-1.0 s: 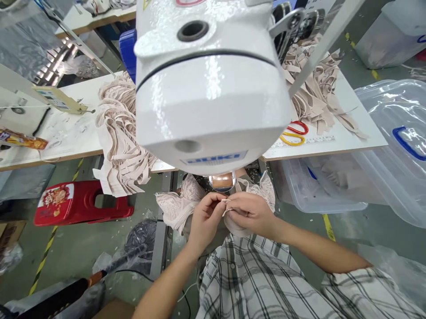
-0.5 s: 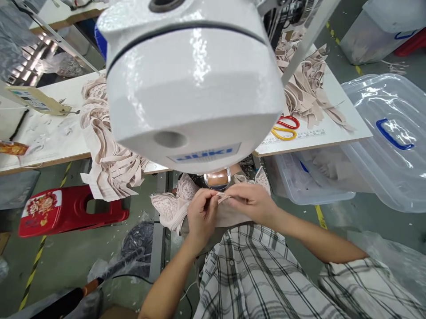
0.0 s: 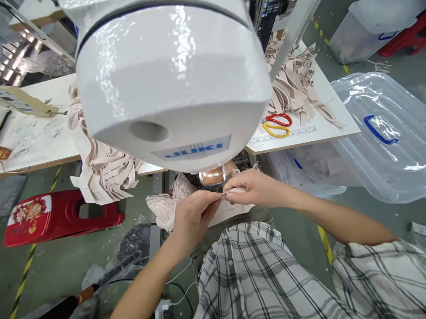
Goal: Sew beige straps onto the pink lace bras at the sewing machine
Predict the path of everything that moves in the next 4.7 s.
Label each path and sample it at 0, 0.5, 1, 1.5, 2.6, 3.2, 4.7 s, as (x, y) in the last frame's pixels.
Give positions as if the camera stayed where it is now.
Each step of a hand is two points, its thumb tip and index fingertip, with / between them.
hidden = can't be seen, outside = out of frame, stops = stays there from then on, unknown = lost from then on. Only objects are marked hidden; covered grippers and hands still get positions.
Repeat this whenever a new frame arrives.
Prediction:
pink lace bra: (230, 209) (229, 207) (232, 196) (224, 198) (234, 189) (242, 187) (194, 229)
left hand: (218, 199)/(223, 199) (218, 195)/(221, 200) (206, 187)/(212, 181) (202, 188)/(212, 178) (209, 183)/(215, 174) (205, 186)/(210, 170) (173, 210)/(169, 227)
right hand: (227, 196)/(230, 205) (226, 197)/(222, 201) (221, 174)/(220, 180) (220, 177)/(215, 172) unknown

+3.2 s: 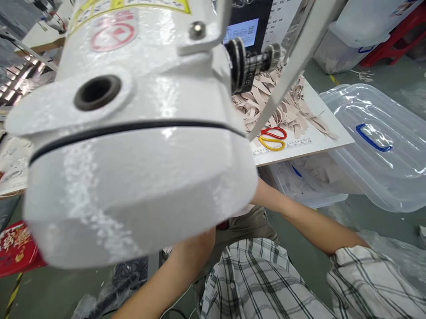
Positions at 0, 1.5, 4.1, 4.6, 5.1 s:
pink lace bra: (241, 211) (191, 264) hidden (265, 206) (250, 219)
left hand: (202, 210)/(207, 192) (168, 243)/(164, 262) unknown
right hand: (219, 184)/(206, 178) (177, 275)/(181, 255) unknown

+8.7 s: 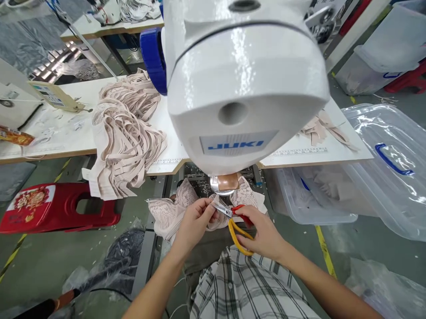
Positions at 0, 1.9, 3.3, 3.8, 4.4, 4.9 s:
pink lace bra: (234, 206) (273, 222) (240, 193) (242, 194) (237, 193) (246, 190)
red and yellow scissors: (237, 223) (279, 142) stops
left hand: (218, 202)/(218, 210) (246, 204)/(245, 219) (225, 184)/(225, 180) (224, 185)/(224, 178) (218, 188)/(220, 185) (229, 188)/(229, 185)
right hand: (237, 232)/(232, 214) (267, 200)/(259, 203) (229, 156)/(234, 159) (228, 156)/(228, 158) (227, 156)/(225, 158) (233, 156)/(232, 158)

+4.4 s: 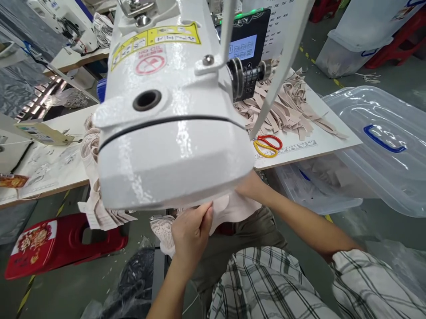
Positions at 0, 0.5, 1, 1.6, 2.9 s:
pink lace bra: (230, 209) (238, 205) (238, 206) (242, 233) (274, 255)
left hand: (209, 209)/(212, 204) (220, 208)/(221, 202) (215, 210)/(219, 203) (233, 240)/(233, 229) (282, 255)/(265, 261)
right hand: (214, 172)/(214, 174) (220, 172)/(221, 173) (225, 170)/(224, 172) (242, 254)/(240, 259) (259, 141)/(259, 136)

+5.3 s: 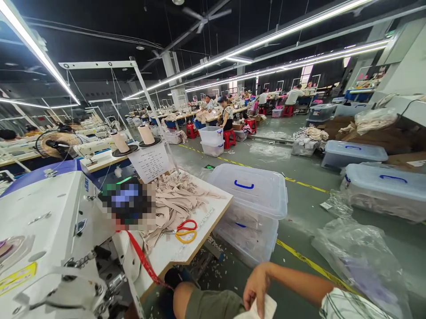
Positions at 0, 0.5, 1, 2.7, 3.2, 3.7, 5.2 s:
pink lace bra: (256, 310) outside outside outside outside outside outside
right hand: (224, 243)/(222, 238) (224, 245)/(225, 244) (226, 248)/(233, 251) unknown

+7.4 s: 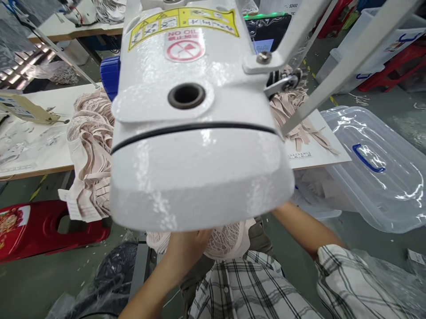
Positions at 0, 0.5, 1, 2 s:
pink lace bra: (225, 241) (227, 242) (230, 231) (229, 221)
left hand: (211, 210)/(218, 198) (211, 210)/(216, 199) (211, 211)/(218, 203) (212, 218)/(217, 205)

